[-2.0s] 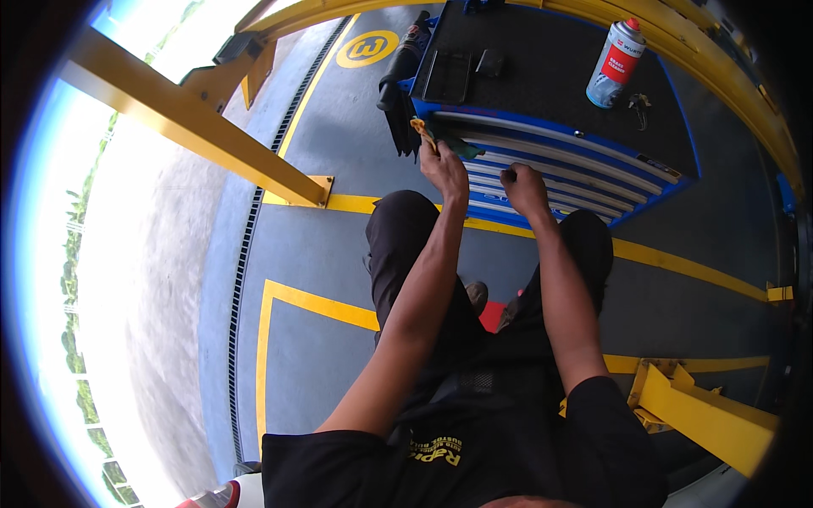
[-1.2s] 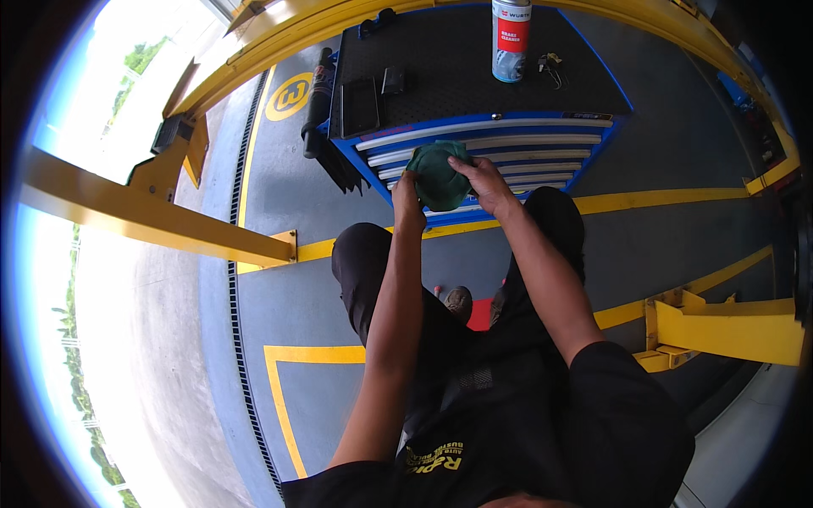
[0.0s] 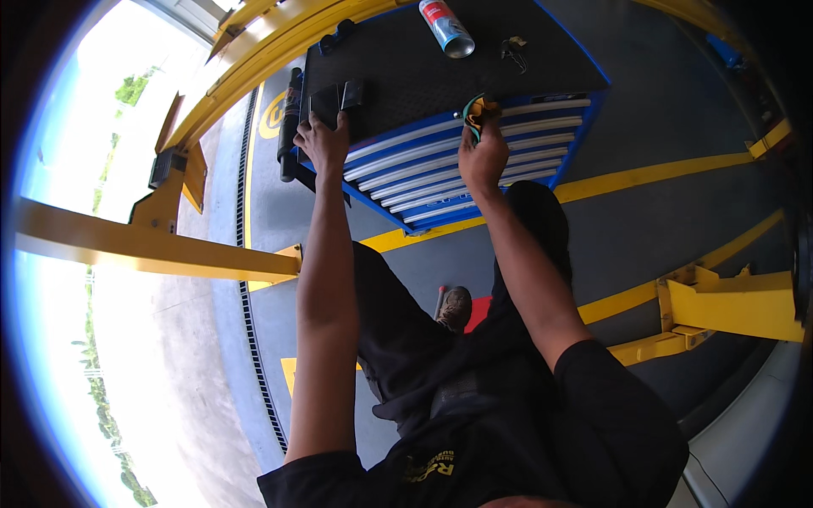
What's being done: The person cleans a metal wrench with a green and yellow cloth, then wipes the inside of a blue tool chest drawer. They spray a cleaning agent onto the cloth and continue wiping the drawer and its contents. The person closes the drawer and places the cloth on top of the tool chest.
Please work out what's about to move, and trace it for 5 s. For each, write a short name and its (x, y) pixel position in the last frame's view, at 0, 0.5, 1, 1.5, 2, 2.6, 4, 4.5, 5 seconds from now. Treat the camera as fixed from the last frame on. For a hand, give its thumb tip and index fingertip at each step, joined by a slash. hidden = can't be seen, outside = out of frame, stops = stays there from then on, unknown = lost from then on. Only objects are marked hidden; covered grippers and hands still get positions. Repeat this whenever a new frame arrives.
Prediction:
green and yellow cloth: (478, 114) (477, 143) (496, 118) (528, 114) (494, 113) (596, 115) (573, 119) (567, 117) (557, 122)
brake cleaner spray can: (446, 27) (446, 27) (446, 27) (458, 28) (450, 34) (404, 45) stops
left hand: (343, 115)/(310, 113) (330, 109)/(304, 107) (342, 121)/(307, 105) (451, 33)/(433, 13) (443, 45)/(399, 19) (427, 79)/(385, 57) (364, 213)/(366, 195) (339, 286)/(307, 272) (341, 287)/(315, 273)
right hand: (466, 127)/(474, 118) (473, 130)/(480, 125) (492, 111)/(501, 103) (508, 108)/(516, 104) (481, 110)/(491, 101) (583, 108)/(590, 105) (550, 115)/(561, 104) (543, 114)/(554, 106) (538, 122)/(546, 114)

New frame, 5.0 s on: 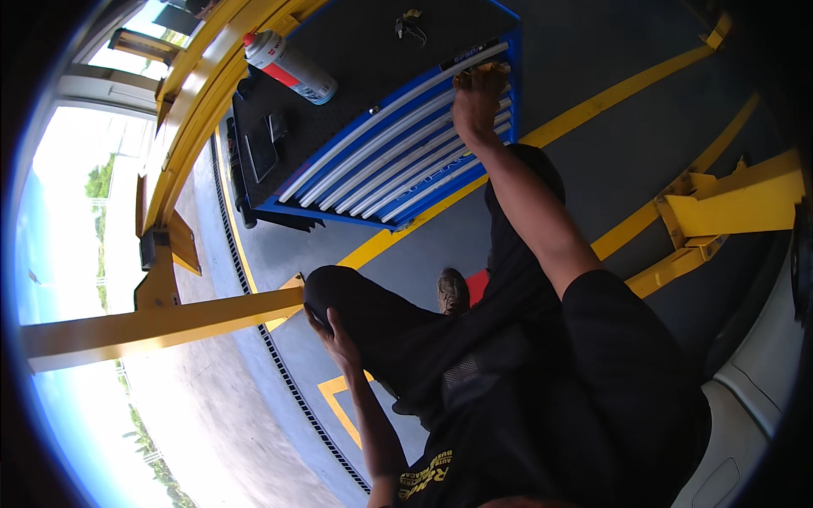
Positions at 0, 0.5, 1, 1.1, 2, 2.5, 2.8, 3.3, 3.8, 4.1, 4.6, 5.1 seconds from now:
green and yellow cloth: (488, 75) (490, 75) (493, 71) (444, 97) (473, 104) (482, 121) (569, 168) hidden hidden hidden hidden hidden
left hand: (329, 307)/(304, 301) (332, 307)/(310, 307) (341, 316)/(316, 313) (339, 316)/(314, 314) (352, 338)/(331, 328) (390, 347)/(389, 340) (401, 311)/(401, 306) (403, 322)/(402, 318) (425, 348)/(426, 347) (430, 366)/(431, 367) (431, 387)/(432, 387) (436, 420)/(437, 420)
right hand: (469, 82)/(474, 72) (463, 85)/(467, 73) (464, 76)/(472, 64) (424, 104)/(432, 84) (480, 92)/(471, 87) (504, 96)/(476, 92) (581, 154)/(576, 153) (565, 313)/(566, 313) (582, 321)/(586, 317) (589, 350)/(594, 347) (587, 370)/(591, 365) (607, 368)/(610, 362)

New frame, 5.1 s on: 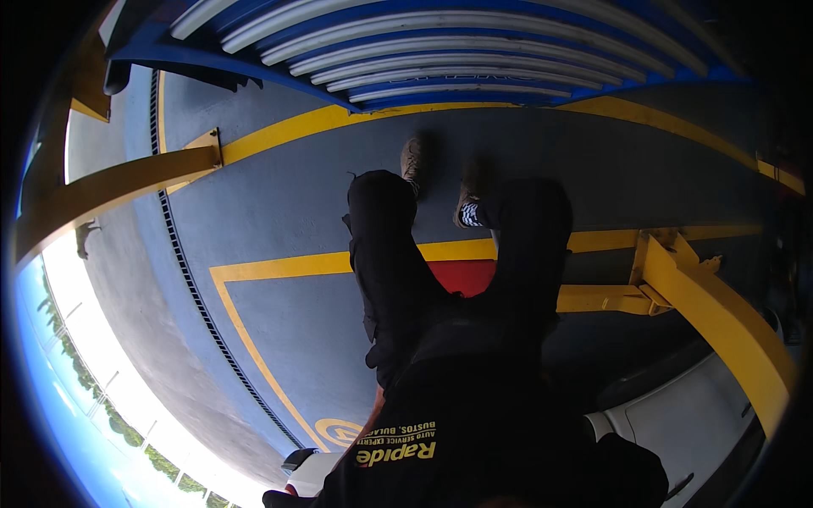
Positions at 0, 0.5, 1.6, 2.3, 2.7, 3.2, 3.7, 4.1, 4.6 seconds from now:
green and yellow cloth: hidden hidden (681, 192) (614, 204) (459, 182) (663, 203) (662, 211) (633, 210) (659, 207)
blue tool chest drawer with silver handle: (464, 42) (464, 42) (523, 129) (520, 198) (548, 174) (530, 163) (523, 161) stops
left hand: (349, 385)/(347, 379) (337, 335)/(336, 326) (342, 131)/(368, 124) (346, 138)/(338, 127) (351, 129)/(342, 117) (355, 123)/(340, 109) (349, 129)/(335, 116) stops
right hand: (543, 391)/(546, 382) (551, 320)/(555, 311) (659, 196)/(684, 182) (605, 216)/(617, 194) (443, 205)/(445, 196) (654, 210)/(658, 194) (663, 209)/(669, 204) (650, 212)/(660, 211) (670, 214)/(677, 206)

